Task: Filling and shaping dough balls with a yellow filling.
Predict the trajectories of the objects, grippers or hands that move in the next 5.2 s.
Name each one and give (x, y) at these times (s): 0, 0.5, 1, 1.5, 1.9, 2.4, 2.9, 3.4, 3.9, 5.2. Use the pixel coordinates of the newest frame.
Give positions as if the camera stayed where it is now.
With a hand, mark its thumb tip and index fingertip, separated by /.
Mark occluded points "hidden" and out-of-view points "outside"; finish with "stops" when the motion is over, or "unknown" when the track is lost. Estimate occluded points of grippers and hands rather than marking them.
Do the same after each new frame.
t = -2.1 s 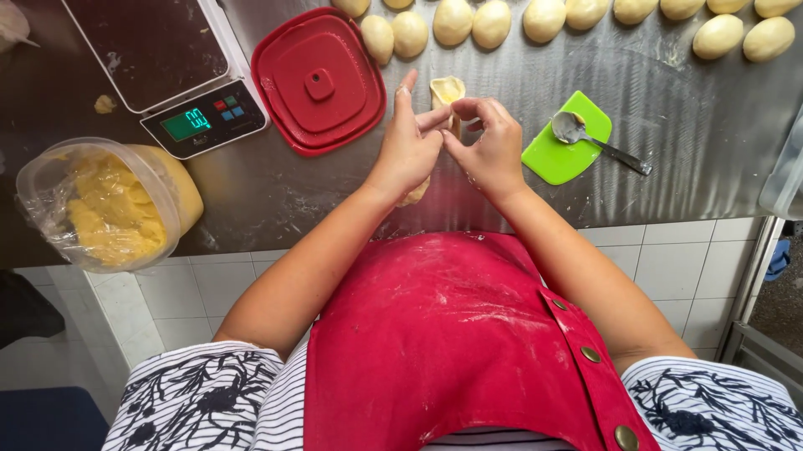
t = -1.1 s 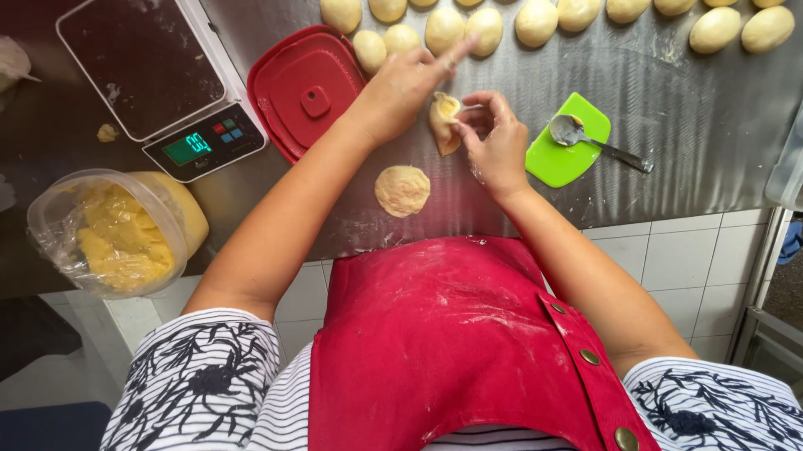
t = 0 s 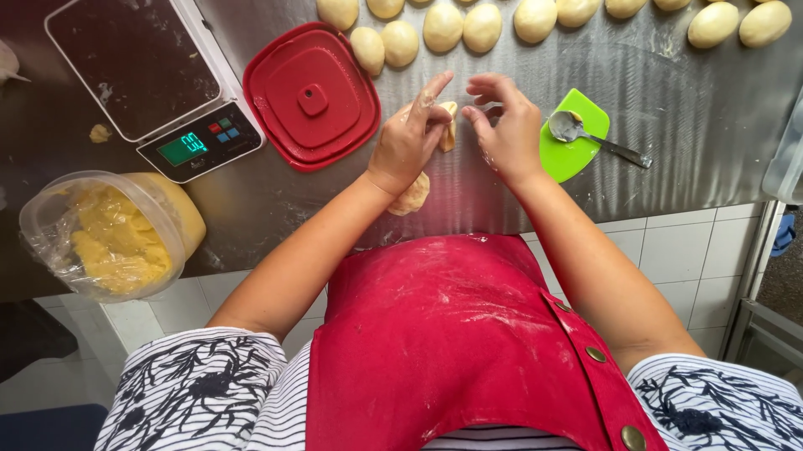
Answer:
filled dough piece: (447, 125) (443, 128) (437, 131) (437, 134) (440, 131) (436, 141) (443, 141) (446, 138) (470, 177) (675, 241)
left hand: (446, 122)/(445, 72) (447, 121)/(441, 61) (439, 124)/(451, 83) (431, 130)/(441, 77) (444, 143)/(449, 99) (438, 144)/(452, 76) (443, 148)/(447, 91) (424, 120)/(406, 86) (451, 167)/(440, 100) (670, 246)/(658, 156)
right hand: (465, 108)/(476, 80) (445, 126)/(450, 114) (442, 127)/(462, 100) (450, 158)/(462, 131) (450, 141)/(453, 132) (453, 140)/(446, 135) (459, 139)/(454, 132) (458, 138)/(456, 132) (480, 198)/(495, 155) (685, 246)/(718, 230)

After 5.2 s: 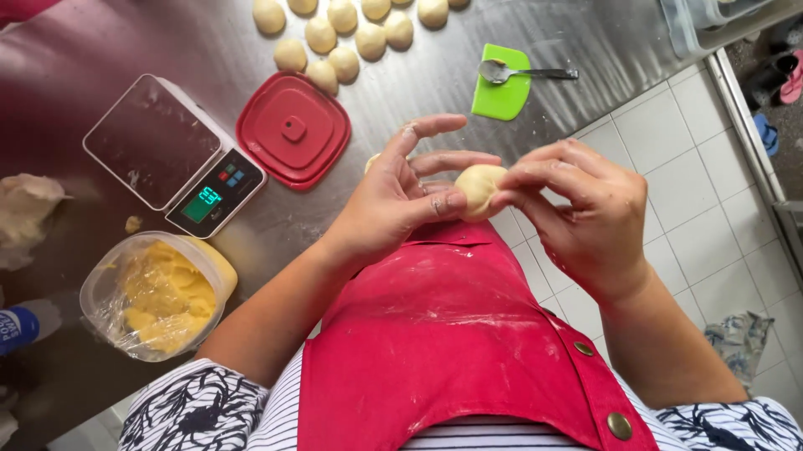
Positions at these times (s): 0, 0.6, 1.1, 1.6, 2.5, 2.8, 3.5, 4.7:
filled dough piece: (481, 192) (574, 95) (625, 81) (644, 73) (694, 99) (687, 102) (684, 117) hidden
left hand: (461, 196)/(461, 119) (547, 102)/(537, 53) (594, 97)/(595, 1) (604, 91)/(600, 10) (656, 104)/(654, 44) (656, 104)/(663, 39) (658, 111)/(664, 69) (664, 101)/(760, 78)
right hand: (492, 195)/(508, 174) (584, 112)/(599, 98) (617, 116)/(652, 80) (631, 103)/(679, 59) (690, 124)/(722, 102) (679, 130)/(711, 118) (681, 135)/(716, 111) (701, 131)/(711, 119)

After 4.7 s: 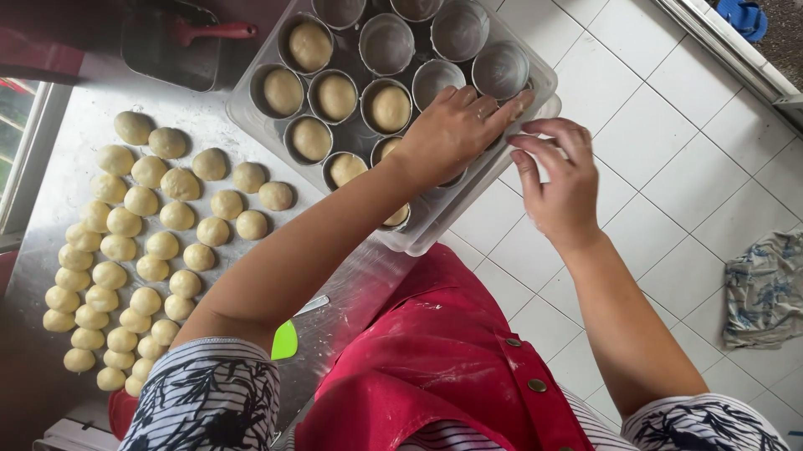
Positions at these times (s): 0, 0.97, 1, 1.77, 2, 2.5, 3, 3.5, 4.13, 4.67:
round dough piece: (197, 403) (197, 403) (197, 403) (273, 385) (281, 372) (288, 348) (296, 331) (316, 324) stops
metal spoon: (311, 304) (311, 304) (311, 304) (311, 304) (311, 304) (311, 304) (311, 304) (311, 304) (321, 213) outside
left hand: (482, 131)/(528, 83) (258, 211)/(219, 184) (228, 232)/(187, 208) (285, 417)/(236, 417) (279, 416)/(233, 411) (281, 405)/(233, 395) (306, 420)/(273, 396) (296, 416)/(261, 395) (254, 442)/(209, 446) outside
right hand: (514, 151)/(512, 140) (494, 156)/(464, 146) (477, 168)/(445, 158) (294, 408)/(253, 384) (292, 387)/(255, 376) (292, 386)/(258, 362) (314, 399)/(283, 380) (310, 379)/(277, 361) (352, 232)/(346, 234) outside

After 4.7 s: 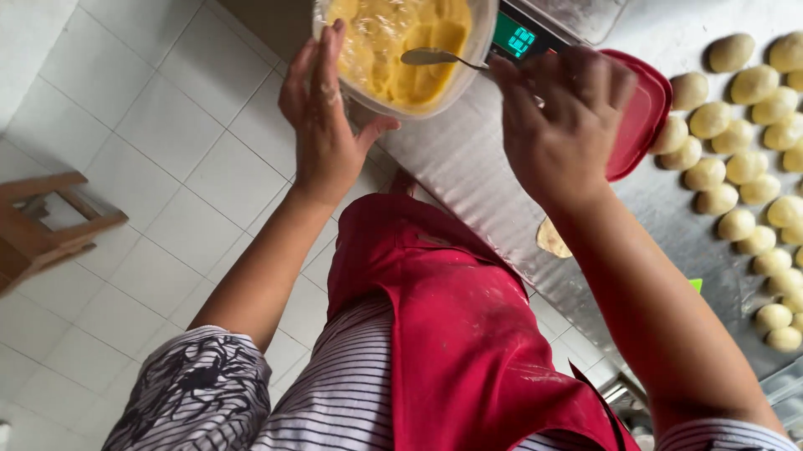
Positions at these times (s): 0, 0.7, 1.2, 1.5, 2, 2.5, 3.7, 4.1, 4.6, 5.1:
metal spoon: (467, 64) (428, 68) (458, 45) (439, 64) (452, 77) (590, 140) (452, 61) (473, 84) (475, 85) (611, 215)
plastic tub of yellow filling: (404, 44) (417, 44) (404, 42) (403, 46) (415, 47) (430, 47) (422, 50) (438, 67) (430, 68) (429, 55)
left hand: (402, 123)/(324, 44) (404, 110)/(321, 31) (406, 107)/(334, 36) (405, 108)/(329, 34) (413, 114)/(339, 35) (484, 202)/(472, 121) (362, 38)/outside (362, 44)/outside (362, 41)/outside (532, 248)/(567, 207)
right hand: (531, 82)/(510, 68) (478, 86)/(469, 82) (498, 63)/(486, 57) (468, 85)/(458, 80) (470, 97)/(465, 90) (599, 165)/(596, 160) (488, 96)/(478, 91) (508, 106)/(506, 119) (504, 113)/(494, 115) (613, 237)/(609, 237)

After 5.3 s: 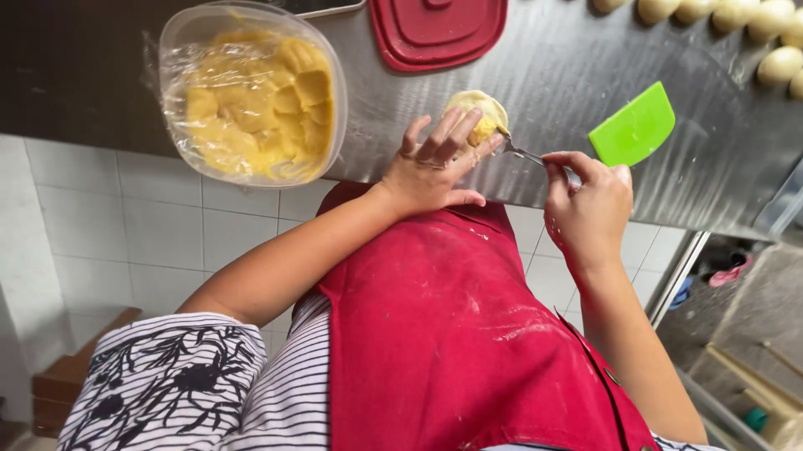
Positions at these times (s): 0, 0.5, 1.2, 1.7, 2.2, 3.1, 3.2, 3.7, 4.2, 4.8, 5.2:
round dough piece: (477, 119) (477, 119) (477, 119) (477, 119) (464, 133) (487, 132) (485, 139) (483, 145) (477, 157) (474, 152) (472, 149)
metal spoon: (529, 157) (572, 162) (572, 166) (666, 174) (676, 188) stops
left hand: (486, 202)/(498, 139) (487, 197)/(506, 138) (499, 216)/(526, 164) (464, 143)/(494, 97) (465, 137)/(484, 82) (517, 107)/(573, 61) (532, 116)/(588, 82) (526, 161)/(600, 97) (518, 157)/(575, 101) (512, 154)/(559, 120) (512, 164)/(535, 117)
right hand: (551, 163)/(549, 161) (602, 183)/(595, 184) (587, 183)/(581, 177) (674, 195)/(683, 191) (512, 145)/(526, 139) (532, 155)/(533, 149) (534, 156)/(534, 150) (523, 149)/(538, 126) (528, 155)/(525, 145) (520, 170)/(526, 168) (512, 173)/(524, 161)

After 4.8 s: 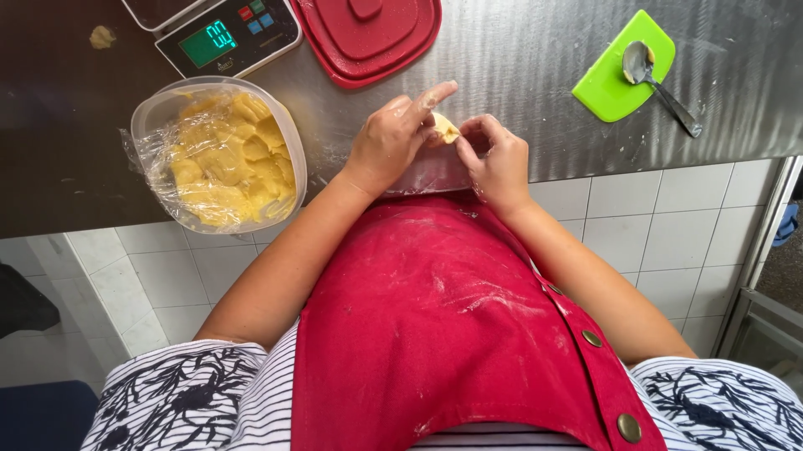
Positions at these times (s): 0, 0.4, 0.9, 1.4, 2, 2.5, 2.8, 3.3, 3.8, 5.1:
round dough piece: (443, 128) (439, 126) (444, 126) (445, 127) (446, 132) (476, 158) (486, 151) (501, 155) (566, 159) outside
left hand: (434, 127)/(450, 78) (442, 136)/(434, 84) (438, 131)/(450, 74) (442, 137)/(450, 86) (429, 120)/(407, 75) (470, 158)/(456, 73) (476, 137)/(465, 80) (483, 139)/(479, 97) (569, 149)/(567, 73) outside
right hand: (457, 138)/(463, 133) (441, 146)/(448, 130) (448, 142)/(456, 123) (460, 135)/(455, 122) (455, 139)/(456, 133) (487, 173)/(500, 141) (521, 147)/(519, 138) (527, 166)/(526, 156) (592, 163)/(611, 149) outside

